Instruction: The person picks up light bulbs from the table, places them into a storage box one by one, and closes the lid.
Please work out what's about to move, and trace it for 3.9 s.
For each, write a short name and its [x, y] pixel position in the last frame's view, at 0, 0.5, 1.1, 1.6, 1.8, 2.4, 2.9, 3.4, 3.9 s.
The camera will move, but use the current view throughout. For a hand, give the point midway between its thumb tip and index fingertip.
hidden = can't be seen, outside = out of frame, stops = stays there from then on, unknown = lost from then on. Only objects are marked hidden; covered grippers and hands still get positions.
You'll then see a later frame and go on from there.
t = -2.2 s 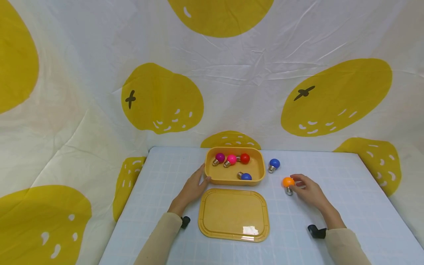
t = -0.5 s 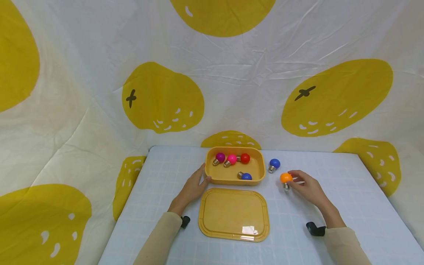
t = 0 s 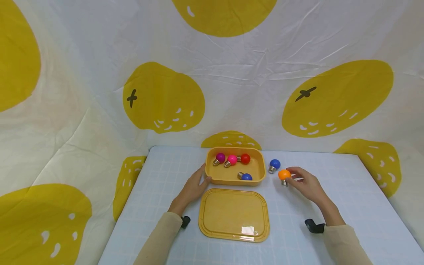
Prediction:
orange light bulb: [284, 177] [280, 171] [271, 165] [262, 160] [257, 158] [244, 154] [238, 159] [230, 176] [230, 176]
right hand: [286, 175] [282, 169] [273, 164] [263, 159] [258, 157] [244, 153] [239, 155] [246, 153] [259, 153]

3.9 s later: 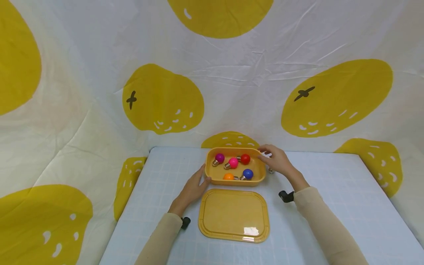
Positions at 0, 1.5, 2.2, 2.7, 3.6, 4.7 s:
blue light bulb: [272, 170] [273, 165] [275, 165] [277, 162] [264, 155] [242, 156]
right hand: [258, 154] [276, 163] [277, 163] [279, 161] [267, 153] [243, 154]

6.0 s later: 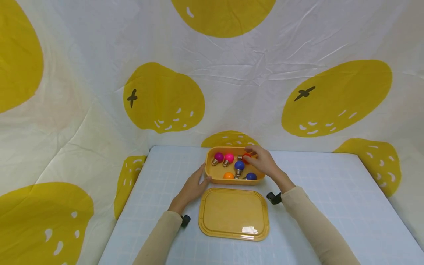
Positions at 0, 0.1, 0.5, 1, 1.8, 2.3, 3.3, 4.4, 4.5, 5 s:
yellow plastic box lid: [234, 213] [234, 213] [234, 213] [234, 213] [234, 213] [234, 213] [236, 215] [241, 211] [241, 209] [242, 198]
left hand: [206, 171] [207, 171] [207, 171] [205, 177] [207, 192] [206, 200] [205, 203] [204, 204] [204, 202] [205, 192]
right hand: [244, 154] [245, 154] [248, 156] [254, 161] [265, 186] [265, 203] [267, 208] [276, 201] [276, 200] [278, 192]

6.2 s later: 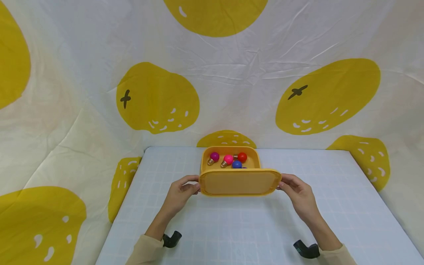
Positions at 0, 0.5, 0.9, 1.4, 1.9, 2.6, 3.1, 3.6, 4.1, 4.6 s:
yellow plastic box lid: [240, 183] [241, 182] [242, 180] [241, 181] [239, 179] [237, 176] [237, 174] [236, 164] [233, 159] [232, 159]
left hand: [199, 184] [199, 184] [201, 184] [200, 184] [199, 182] [198, 176] [199, 173] [200, 163] [201, 158] [201, 158]
right hand: [279, 182] [280, 182] [281, 181] [281, 181] [279, 182] [277, 181] [275, 179] [270, 167] [264, 161] [262, 160]

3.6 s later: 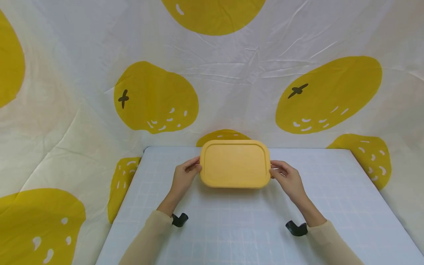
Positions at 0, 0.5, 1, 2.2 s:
right hand: [270, 166] [264, 160] [262, 160] [261, 164]

